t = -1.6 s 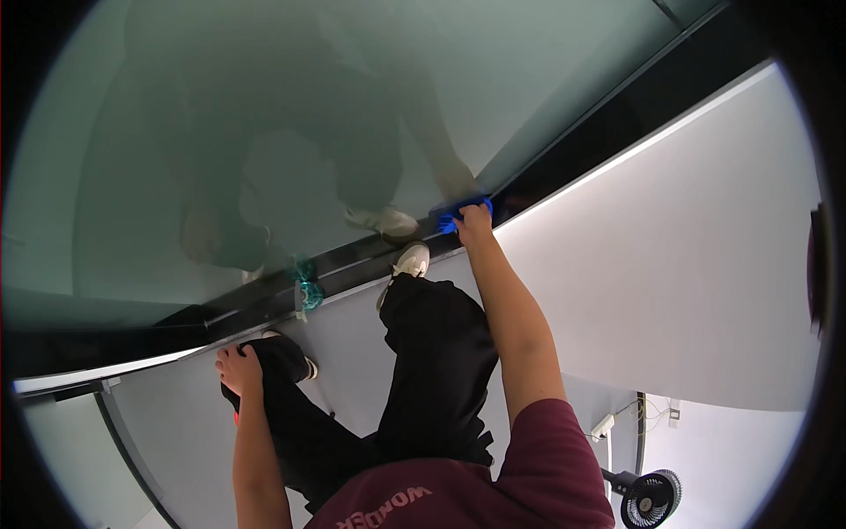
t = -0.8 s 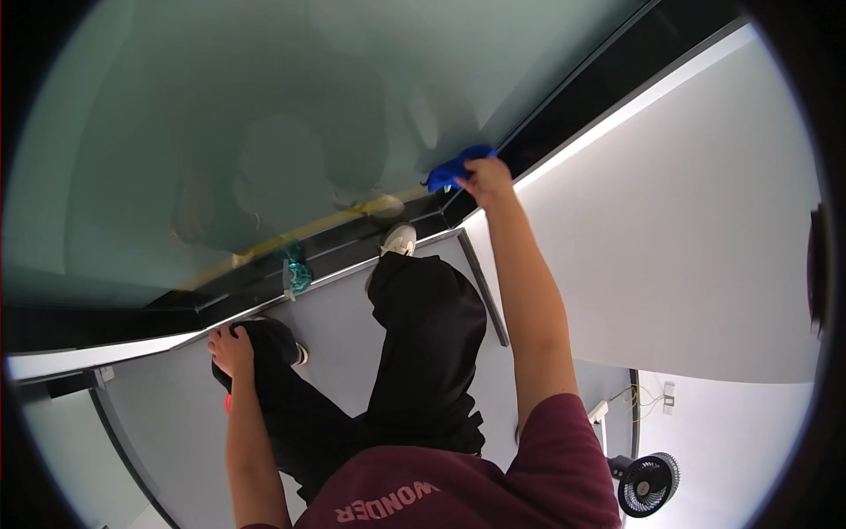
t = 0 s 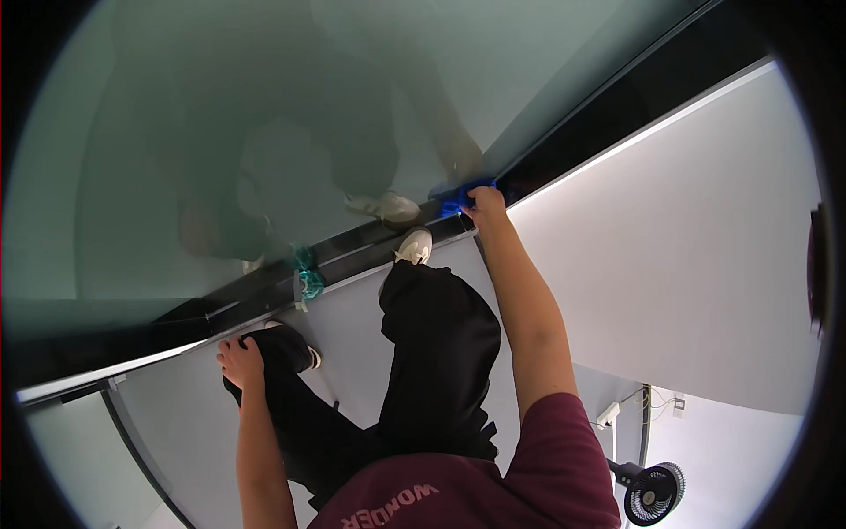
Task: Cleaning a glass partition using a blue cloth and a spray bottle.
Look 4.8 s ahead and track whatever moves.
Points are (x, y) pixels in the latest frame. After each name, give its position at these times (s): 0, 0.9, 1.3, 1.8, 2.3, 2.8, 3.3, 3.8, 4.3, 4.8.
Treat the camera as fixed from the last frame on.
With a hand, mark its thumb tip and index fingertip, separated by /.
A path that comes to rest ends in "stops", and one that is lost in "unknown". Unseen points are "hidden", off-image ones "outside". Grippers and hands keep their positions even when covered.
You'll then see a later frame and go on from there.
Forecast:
blue cloth: (465, 197) (641, 63) (577, 126) (497, 184) (496, 242) (389, 212) (270, 360) (264, 365) (276, 368) (277, 364)
left hand: (245, 343)/(237, 342) (246, 345)/(238, 343) (242, 348)/(235, 347) (242, 348)/(235, 347) (246, 347)/(240, 348) (273, 348)/(266, 339) (284, 368)/(274, 357) (287, 373)/(275, 357) (278, 372)/(269, 358) (278, 369)/(269, 356)
right hand: (470, 193)/(474, 185) (605, 109)/(623, 71) (566, 152)/(562, 129) (497, 206)/(493, 194) (494, 249)/(492, 245) (427, 224)/(407, 198) (283, 363)/(263, 347) (282, 485)/(246, 470) unknown

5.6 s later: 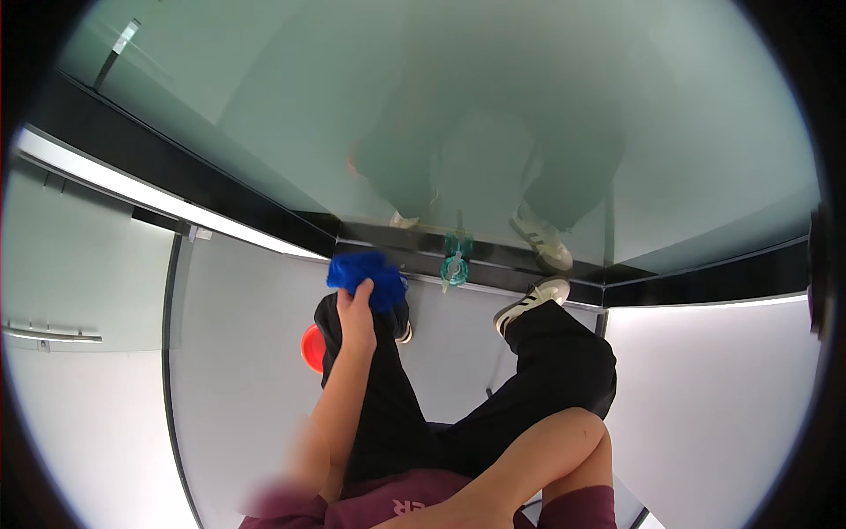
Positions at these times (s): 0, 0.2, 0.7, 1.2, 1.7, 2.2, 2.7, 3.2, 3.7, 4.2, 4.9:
blue cloth: (368, 276) (339, 261) (312, 240) (378, 239) (304, 224) (354, 217) (326, 236) (404, 228) (325, 216) (364, 228) (354, 248)
left hand: (371, 282)/(363, 268) (344, 262)/(334, 252) (315, 237)/(302, 235) (388, 236)/(372, 232) (319, 223)/(300, 215) (361, 226)/(338, 213) (353, 223)/(346, 225) (391, 227)/(383, 221) (322, 208)/(315, 206) (341, 228)/(346, 218) (331, 249)/(345, 227)
right hand: outside outside outside (482, 526)/(448, 526) outside/(430, 528) outside (426, 522)/(421, 513) outside/(416, 516) outside outside outside

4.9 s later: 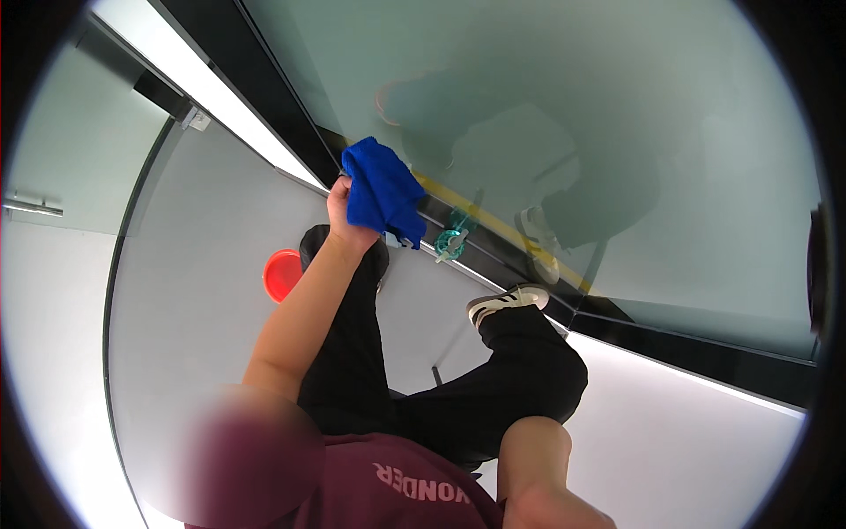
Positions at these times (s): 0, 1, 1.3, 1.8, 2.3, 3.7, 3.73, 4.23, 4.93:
blue cloth: (382, 189) (376, 212) (396, 213) (475, 110) (530, 188) (328, 131) (332, 131) (315, 41) (342, 127)
left hand: (358, 181)/(381, 164) (359, 206)/(374, 191) (384, 207)/(396, 194) (494, 148)/(480, 122) (511, 204)/(532, 184) (334, 128)/(328, 118) (336, 132)/(332, 122) (332, 53)/(310, 24) (346, 122)/(333, 109)

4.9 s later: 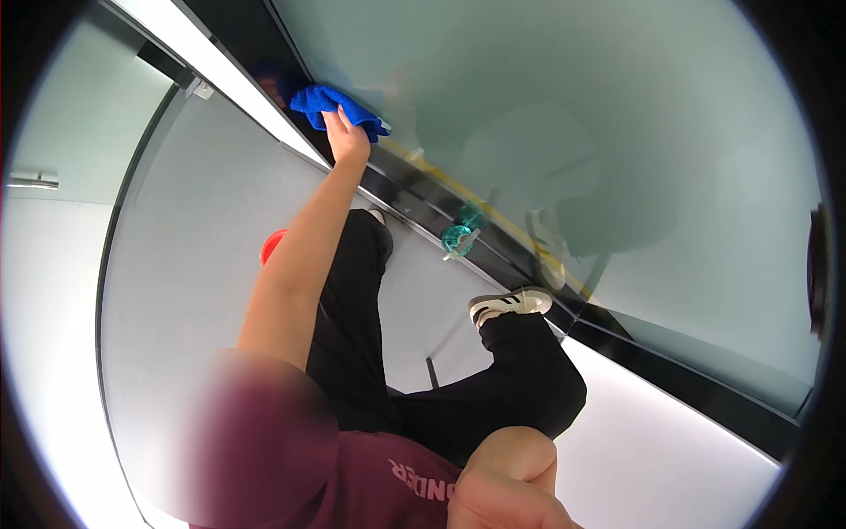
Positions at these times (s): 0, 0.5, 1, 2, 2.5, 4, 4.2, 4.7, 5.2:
blue cloth: (337, 110) (373, 164) (345, 117) (552, 276) (528, 257) (429, 198) (415, 189) (341, 133) (355, 154)
left hand: (342, 104)/(328, 90) (377, 190)/(366, 176) (355, 108)/(347, 95) (548, 267)/(551, 265) (515, 242)/(522, 235) (426, 203)/(425, 192) (413, 195)/(410, 178) (357, 138)/(328, 115) (363, 165)/(345, 141)
right hand: outside outside outside outside outside outside outside outside (698, 362)/(626, 482)

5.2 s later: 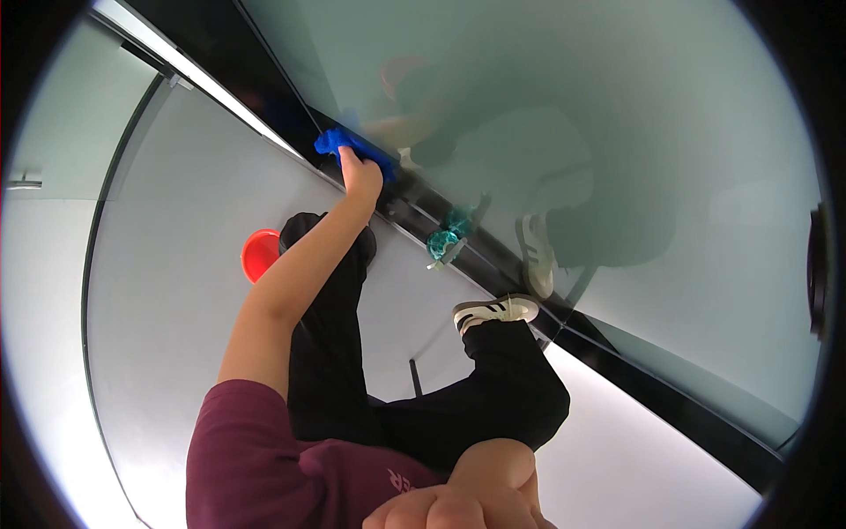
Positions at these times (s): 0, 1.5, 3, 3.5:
blue cloth: (356, 151) (371, 191) (377, 177) (423, 199)
left hand: (364, 164)/(347, 136) (362, 192)/(361, 172) (378, 171)/(360, 163) (421, 185)/(418, 183)
right hand: (679, 528)/outside outside (452, 313)/(445, 306) (443, 313)/(443, 303)

